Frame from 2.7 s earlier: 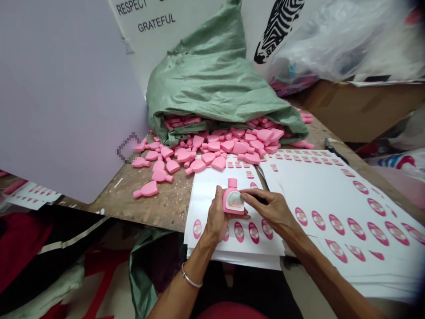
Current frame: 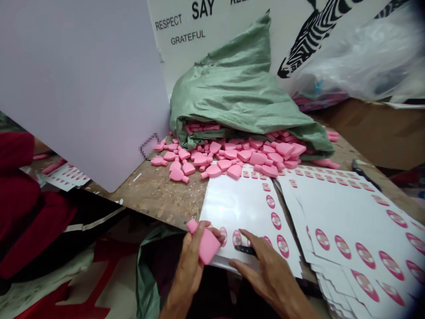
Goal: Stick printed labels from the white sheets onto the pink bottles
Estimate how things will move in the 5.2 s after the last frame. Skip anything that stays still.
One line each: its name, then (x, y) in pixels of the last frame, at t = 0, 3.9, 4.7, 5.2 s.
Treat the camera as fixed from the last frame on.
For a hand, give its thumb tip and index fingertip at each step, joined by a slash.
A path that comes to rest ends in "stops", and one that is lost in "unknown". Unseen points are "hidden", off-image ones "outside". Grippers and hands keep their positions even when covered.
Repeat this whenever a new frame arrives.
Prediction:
pink bottle: (207, 244) (220, 232) (234, 217) (232, 216)
black tweezers: (245, 250) (345, 240) hidden hidden
left hand: (206, 224)/(210, 225) (228, 228)/(228, 225) (235, 217)/(237, 215) unknown
right hand: (237, 260)/(240, 236) (329, 236)/(328, 239) unknown

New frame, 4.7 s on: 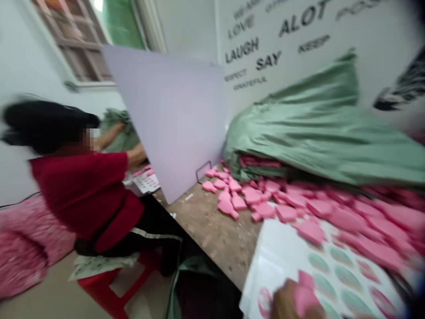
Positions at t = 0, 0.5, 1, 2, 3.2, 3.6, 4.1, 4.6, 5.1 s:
pink bottle: (305, 294) (302, 291) (299, 287) (304, 300) (304, 301) (313, 314) (245, 264) (238, 244) (237, 242)
pink bottle: (310, 232) (310, 232) (310, 232) (310, 232) (310, 232) (310, 232) (310, 232) (316, 258) (325, 301)
black tweezers: hidden hidden hidden outside outside (338, 302) (335, 235) (360, 266) (398, 315)
pale green label: (335, 312) (335, 312) (335, 312) (314, 310) (306, 306) outside (249, 270) (237, 243) (236, 242)

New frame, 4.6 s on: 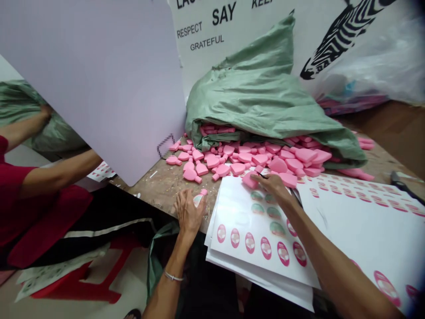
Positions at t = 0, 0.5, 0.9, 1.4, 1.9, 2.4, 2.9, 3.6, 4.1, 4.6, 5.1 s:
pink bottle: (253, 194) (255, 218) (274, 223) (272, 224) (272, 223) (265, 220) (269, 224) (269, 224) (250, 232) (190, 194) (186, 195)
pink bottle: (287, 180) (287, 180) (287, 180) (287, 180) (287, 180) (287, 180) (287, 180) (287, 180) (287, 180) (287, 179) (243, 213)
black tweezers: (277, 191) (292, 211) (292, 226) (294, 228) (294, 228) (309, 230) (295, 231) (292, 231) (274, 211) (297, 179) (260, 227)
pale green label: (278, 229) (278, 229) (278, 229) (278, 229) (278, 229) (283, 227) (268, 227) (267, 227) (249, 234) (189, 196) (185, 195)
left hand: (204, 196)/(196, 190) (257, 216)/(258, 219) (282, 226)/(273, 228) (279, 225)/(272, 218) (280, 224)/(272, 218) (270, 218)/(267, 216) (256, 211)/(274, 220) (278, 227)/(275, 219) (262, 238)/(259, 230) (183, 190)/(185, 196) (249, 214)/(250, 216)

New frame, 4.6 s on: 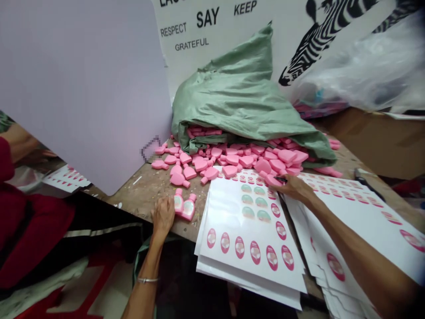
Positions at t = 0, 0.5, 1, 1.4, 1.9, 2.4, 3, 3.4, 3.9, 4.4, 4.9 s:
pink bottle: (272, 181) (234, 220) (241, 213) (241, 211) (240, 214) (242, 219) (242, 219) (242, 219) (236, 227) (164, 203) (161, 204)
pink bottle: (210, 175) (210, 175) (210, 175) (210, 175) (210, 175) (210, 175) (210, 175) (210, 175) (210, 175) (207, 176) (218, 209)
black tweezers: (282, 180) (250, 233) (264, 212) (263, 213) (275, 211) (264, 218) (264, 220) (264, 219) (249, 208) (213, 173) (233, 212)
pale green label: (248, 213) (248, 213) (248, 213) (248, 213) (254, 212) (242, 220) (242, 220) (242, 220) (235, 229) (164, 204) (160, 204)
left hand: (171, 198)/(173, 204) (239, 220)/(240, 222) (248, 207)/(245, 210) (248, 208)/(244, 208) (230, 200)/(243, 211) (230, 203)/(249, 211) (229, 203)/(249, 210) (232, 204)/(248, 211) (251, 238)/(246, 225) (161, 195)/(163, 202) (222, 201)/(223, 197)
right hand: (269, 183)/(278, 178) (236, 235)/(242, 225) (261, 211)/(260, 211) (257, 211)/(260, 212) (264, 210)/(263, 203) (253, 218)/(249, 214) (253, 219)/(249, 214) (251, 217)/(248, 214) (235, 218)/(241, 195) (216, 175)/(210, 171) (229, 210)/(226, 218)

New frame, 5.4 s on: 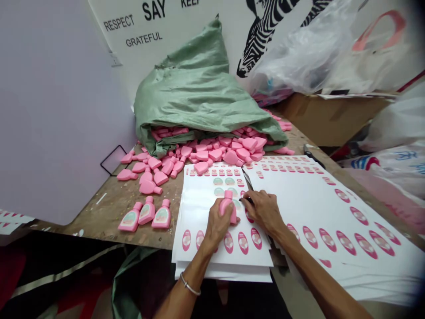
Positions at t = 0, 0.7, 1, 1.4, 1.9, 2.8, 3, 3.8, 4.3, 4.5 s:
pink bottle: (228, 207) (223, 206) (222, 208) (220, 210) (219, 209) (165, 230) (116, 209) hidden hidden hidden
pink bottle: (149, 188) (149, 188) (149, 188) (149, 188) (149, 188) (149, 188) (149, 188) (149, 188) (152, 190) (164, 192)
black tweezers: (246, 199) (249, 201) (251, 197) (240, 203) (238, 203) (223, 200) (176, 207) (203, 223) (226, 237) (230, 241)
pale green label: (237, 205) (235, 203) (234, 205) (223, 210) (223, 209) (174, 230) (124, 209) hidden hidden hidden
left hand: (234, 200)/(232, 202) (226, 198)/(228, 199) (210, 194)/(227, 201) (206, 196)/(226, 198) (206, 196)/(226, 199) (163, 218)/(170, 219) (121, 202)/(124, 201) (125, 300)/(129, 291) (150, 195)/(152, 186) unknown
right hand: (245, 199)/(244, 199) (240, 200)/(247, 201) (242, 199)/(241, 198) (230, 205)/(227, 202) (229, 205)/(227, 201) (207, 203)/(212, 196) (169, 221)/(176, 201) (146, 318)/(133, 287) (221, 240)/(222, 225) (227, 245)/(224, 230)

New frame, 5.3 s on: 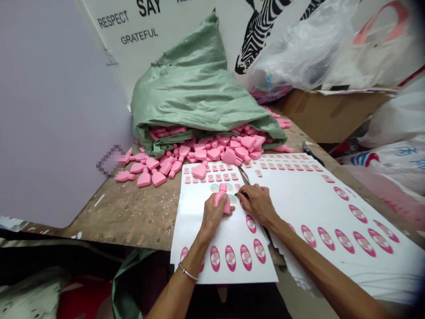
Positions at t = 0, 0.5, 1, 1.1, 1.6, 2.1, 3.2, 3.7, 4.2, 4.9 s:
pink bottle: (222, 199) (221, 200) (222, 200) (222, 200) (219, 199) (217, 202) (171, 212) (149, 210) stops
pink bottle: (230, 157) (230, 157) (230, 157) (230, 157) (230, 157) (230, 157) (229, 156) (218, 198) (207, 203) (208, 203)
black tweezers: (241, 195) (242, 194) (241, 194) (242, 196) (247, 191) (236, 197) (238, 162) (228, 194) stops
pale green label: (232, 198) (232, 198) (232, 198) (232, 198) (228, 197) (219, 203) (171, 214) (148, 210) stops
left hand: (228, 193)/(226, 196) (227, 192)/(226, 195) (227, 192)/(226, 194) (226, 192)/(225, 194) (209, 189)/(226, 196) (205, 190)/(226, 194) (169, 206)/(174, 210) (200, 210)/(197, 192) (208, 195)/(210, 198) (208, 195)/(210, 198)
right hand: (240, 193)/(240, 195) (239, 193)/(240, 196) (236, 195)/(240, 194) (236, 195)/(240, 195) (237, 192)/(236, 188) (227, 198)/(225, 194) (228, 167)/(232, 163) (231, 193)/(228, 193) (226, 193)/(226, 194) (222, 195)/(227, 196)

